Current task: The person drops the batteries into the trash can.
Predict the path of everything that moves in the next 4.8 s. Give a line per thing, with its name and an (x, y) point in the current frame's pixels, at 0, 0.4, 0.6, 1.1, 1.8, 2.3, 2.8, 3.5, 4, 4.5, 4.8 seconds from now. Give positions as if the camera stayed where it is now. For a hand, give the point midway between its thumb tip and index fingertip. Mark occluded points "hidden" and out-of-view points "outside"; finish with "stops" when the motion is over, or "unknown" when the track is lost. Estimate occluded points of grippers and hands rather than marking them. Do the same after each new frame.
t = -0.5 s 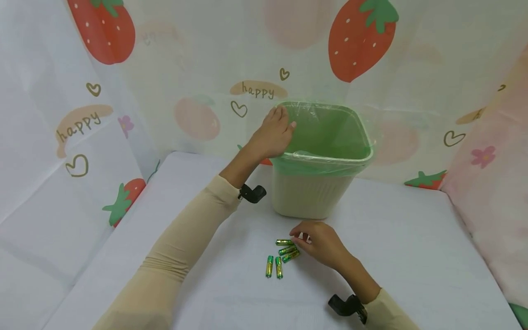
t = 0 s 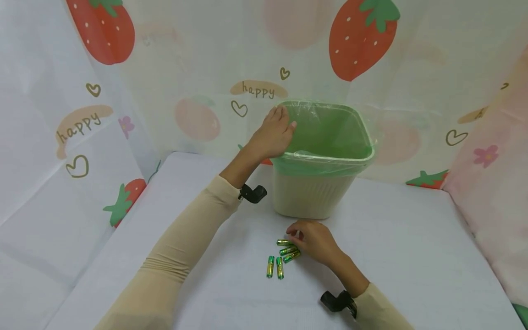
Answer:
green and gold AA battery: (285, 242) (285, 242) (285, 238) (285, 239) (286, 240) (286, 239) (292, 235) (302, 224) (311, 212) (322, 189) (330, 173)
right hand: (283, 233) (282, 234) (283, 235) (284, 237) (284, 236) (285, 235) (290, 232) (299, 222) (308, 211) (319, 190) (328, 177)

